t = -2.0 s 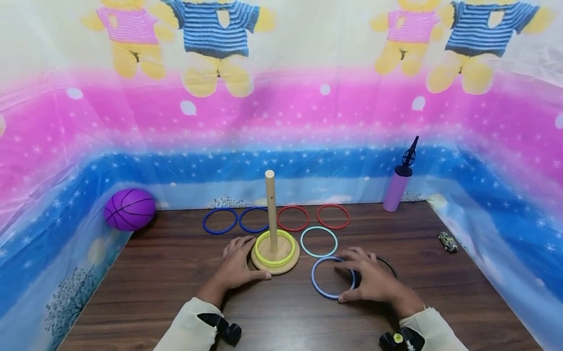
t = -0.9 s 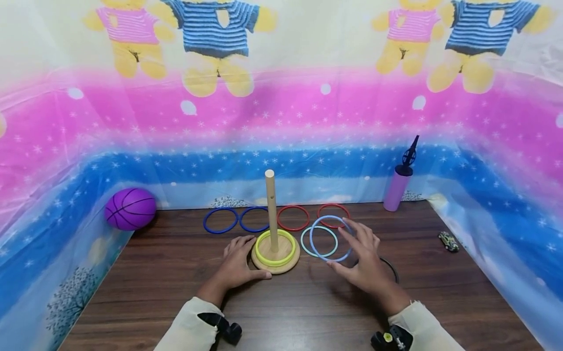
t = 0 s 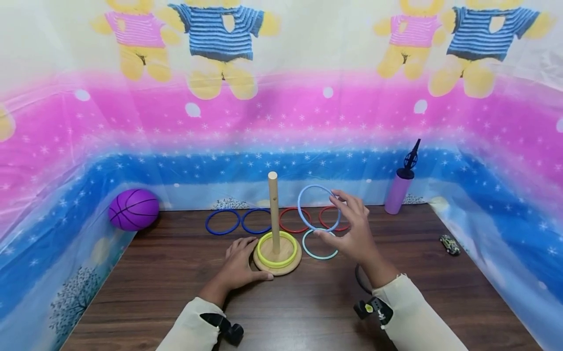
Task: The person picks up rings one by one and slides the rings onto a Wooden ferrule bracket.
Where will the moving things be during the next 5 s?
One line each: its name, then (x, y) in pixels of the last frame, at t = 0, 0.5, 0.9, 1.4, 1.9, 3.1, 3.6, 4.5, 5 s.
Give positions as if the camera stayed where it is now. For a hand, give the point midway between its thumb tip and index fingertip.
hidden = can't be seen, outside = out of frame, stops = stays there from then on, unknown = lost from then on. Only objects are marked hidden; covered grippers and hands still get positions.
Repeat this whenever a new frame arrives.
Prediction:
light periwinkle-blue ring: (319, 209) (308, 194) (293, 181) (274, 193) (278, 218) (276, 243) stops
right hand: (314, 211) (301, 199) (290, 188) (274, 196) (276, 217) (274, 239) (274, 242) (273, 243) (281, 239)

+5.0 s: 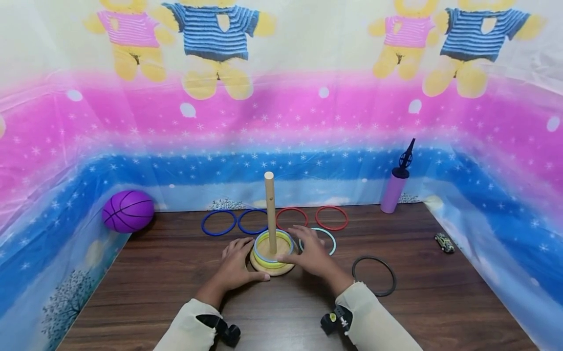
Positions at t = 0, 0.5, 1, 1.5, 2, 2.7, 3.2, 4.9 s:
mint green ring: (318, 243) (318, 243) (318, 243) (318, 243) (317, 243) (317, 243) (317, 243) (316, 217)
right hand: (277, 239) (294, 237) (304, 233) (308, 235) (310, 238) (309, 242) (309, 241) (310, 218)

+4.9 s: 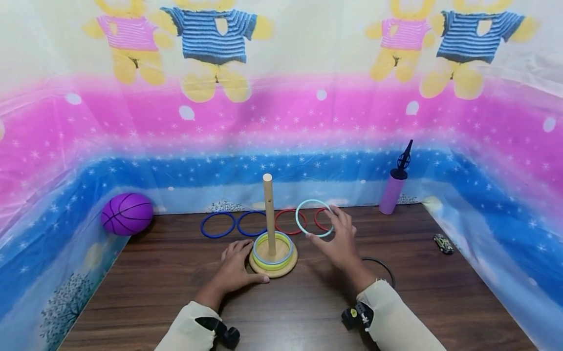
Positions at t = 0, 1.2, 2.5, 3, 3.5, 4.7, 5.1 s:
mint green ring: (315, 218) (304, 179) (274, 207) (275, 222) (276, 235) (273, 246) (273, 246)
right hand: (309, 219) (299, 184) (274, 208) (274, 221) (274, 233) (269, 243) (270, 244)

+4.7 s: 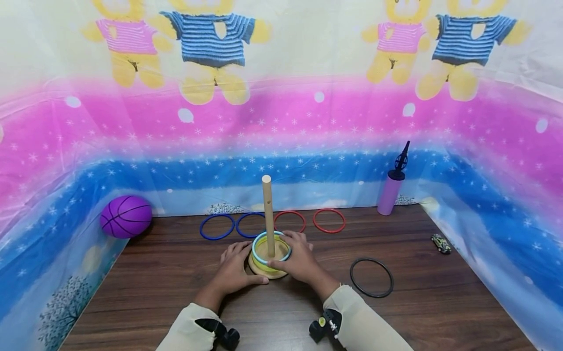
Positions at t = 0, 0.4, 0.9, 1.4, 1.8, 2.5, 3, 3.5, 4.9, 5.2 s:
dark blue ring: (217, 227) (217, 227) (217, 227) (217, 227) (217, 227) (217, 227) (218, 227) (217, 227) (218, 212) (223, 201)
left hand: (258, 256) (258, 255) (256, 254) (241, 249) (223, 236) (216, 226) (217, 225) (217, 225) (219, 209) (222, 200)
right hand: (268, 245) (269, 245) (274, 241) (280, 247) (282, 253) (282, 254) unknown

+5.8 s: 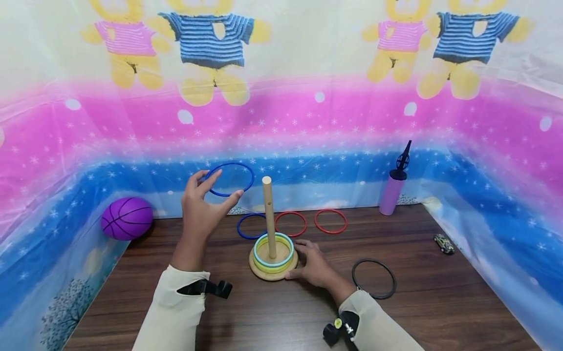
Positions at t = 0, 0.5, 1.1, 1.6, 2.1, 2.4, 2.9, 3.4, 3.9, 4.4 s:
dark blue ring: (230, 179) (241, 167) (260, 185) (263, 207) (264, 222) (267, 231) (271, 240) (273, 247) stops
left hand: (229, 181) (238, 170) (255, 189) (256, 209) (257, 224) (259, 233) (262, 240) (265, 245) stops

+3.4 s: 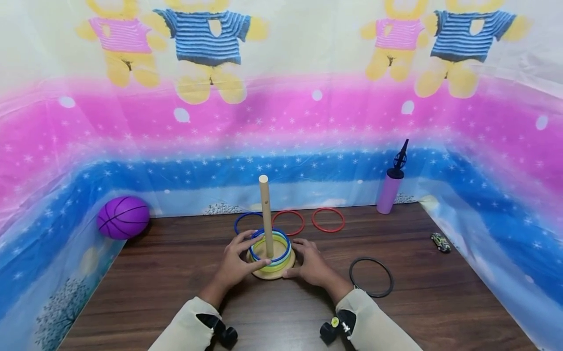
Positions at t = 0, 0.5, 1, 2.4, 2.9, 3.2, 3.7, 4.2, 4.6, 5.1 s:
dark blue ring: (251, 225) (251, 225) (251, 225) (251, 225) (251, 225) (251, 225) (251, 224) (249, 225) (246, 222) (245, 203)
left hand: (262, 244) (261, 244) (261, 245) (236, 222) (240, 222) (243, 222) (246, 223) (246, 223) (244, 219) (242, 204)

